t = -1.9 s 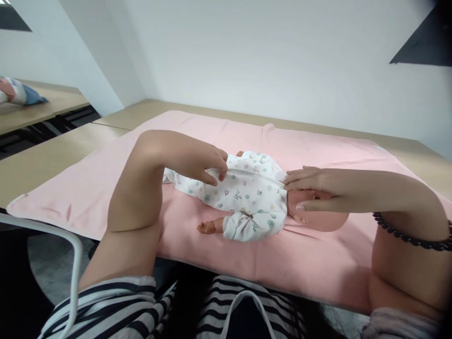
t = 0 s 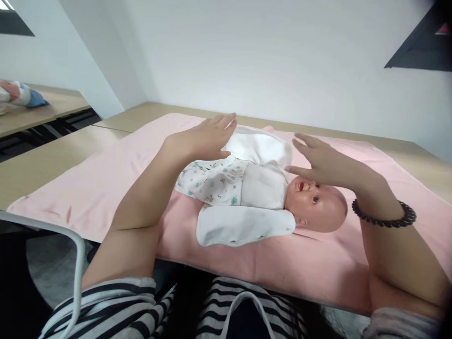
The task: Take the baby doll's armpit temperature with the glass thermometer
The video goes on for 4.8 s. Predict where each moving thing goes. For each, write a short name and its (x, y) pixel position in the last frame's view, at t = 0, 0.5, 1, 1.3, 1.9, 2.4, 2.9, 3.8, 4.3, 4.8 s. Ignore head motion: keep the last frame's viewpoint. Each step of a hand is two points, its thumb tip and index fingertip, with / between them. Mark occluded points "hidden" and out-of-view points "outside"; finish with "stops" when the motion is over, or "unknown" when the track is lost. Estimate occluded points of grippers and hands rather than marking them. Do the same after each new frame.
glass thermometer with blue end: hidden hidden hidden hidden hidden hidden hidden (282, 151) (300, 114) (312, 117)
left hand: (231, 156)/(239, 126) (230, 178)/(242, 159) (234, 191)/(250, 176) stops
right hand: (287, 171)/(286, 148) (289, 176)/(273, 164) (286, 167)/(269, 168) (283, 171)/(266, 170) (284, 178)/(266, 174) (282, 175)/(271, 172) (275, 174)/(267, 173) (299, 141)/(299, 142) (340, 113)/(335, 110) (362, 114)/(347, 142)

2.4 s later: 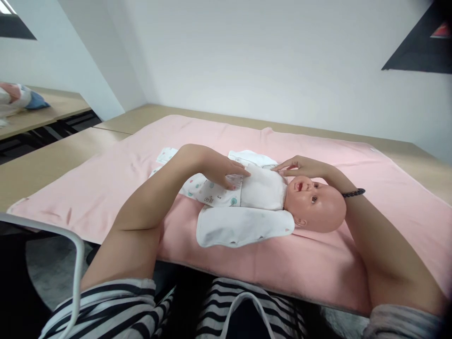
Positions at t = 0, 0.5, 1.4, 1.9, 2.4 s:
glass thermometer with blue end: hidden hidden (282, 151) (298, 115) (310, 118)
right hand: (281, 175)/(270, 172) (274, 174)/(267, 173) (298, 141)/(299, 142) (338, 114)/(333, 111) (358, 116)/(343, 142)

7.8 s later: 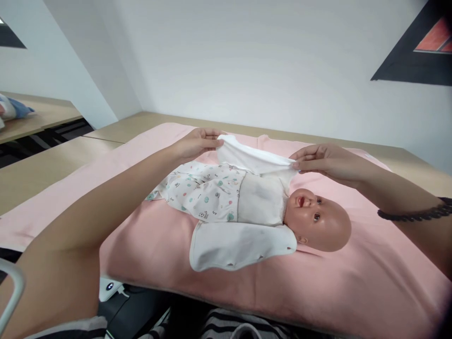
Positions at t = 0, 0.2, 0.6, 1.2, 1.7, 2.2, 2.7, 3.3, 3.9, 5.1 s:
left hand: (226, 143)/(227, 139) (220, 155)/(221, 151) (208, 179)/(210, 178) (203, 201)/(210, 199) (207, 257)/(211, 253) (204, 201)/(196, 204) (214, 186)/(204, 184) (272, 198)/(274, 204) (277, 196)/(278, 198) (269, 202)/(277, 201)
right hand: (292, 167)/(289, 164) (289, 182)/(285, 176) (287, 204)/(278, 206) (275, 247)/(283, 251) (277, 248)/(278, 251) (286, 210)/(292, 219) (287, 195)/(292, 199) (289, 202)/(293, 210) (284, 196)/(291, 204) (284, 195)/(289, 203)

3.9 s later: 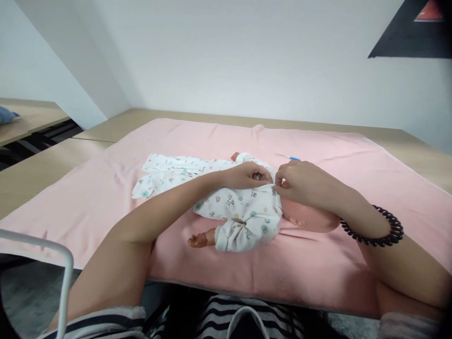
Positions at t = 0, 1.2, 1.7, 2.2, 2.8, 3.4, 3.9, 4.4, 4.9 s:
left hand: (271, 185)/(272, 188) (263, 192)/(271, 190) (263, 185)/(268, 182) (247, 183)/(247, 187) (243, 191)/(247, 193) (244, 191)/(246, 195) (242, 192)/(239, 194) (239, 190)/(237, 194) (239, 190)/(239, 193)
right hand: (278, 185)/(285, 193) (278, 184)/(283, 192) (279, 182)/(279, 184) (263, 215)/(255, 215) (268, 223)/(259, 229) (254, 224)/(254, 220) (251, 225)/(250, 214) (249, 225)/(246, 207) (252, 222)/(247, 210)

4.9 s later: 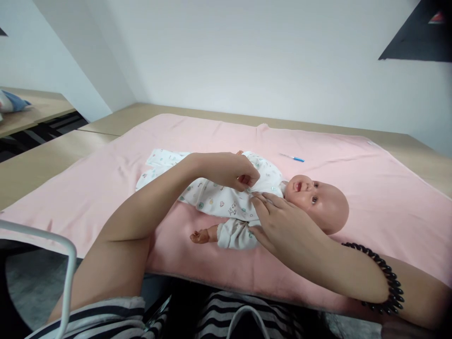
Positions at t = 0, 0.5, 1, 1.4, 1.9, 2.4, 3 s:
left hand: (243, 187)/(243, 191) (245, 187)/(250, 189) (243, 187)/(246, 190) (243, 187)/(245, 192) (244, 184)/(240, 185) (223, 186)/(220, 192) (222, 189)/(226, 189)
right hand: (254, 220)/(249, 208) (254, 222)/(251, 198) (255, 221)/(254, 206) (255, 221)/(255, 209) (255, 222)/(255, 190) (236, 224)/(231, 193) (233, 224)/(229, 196)

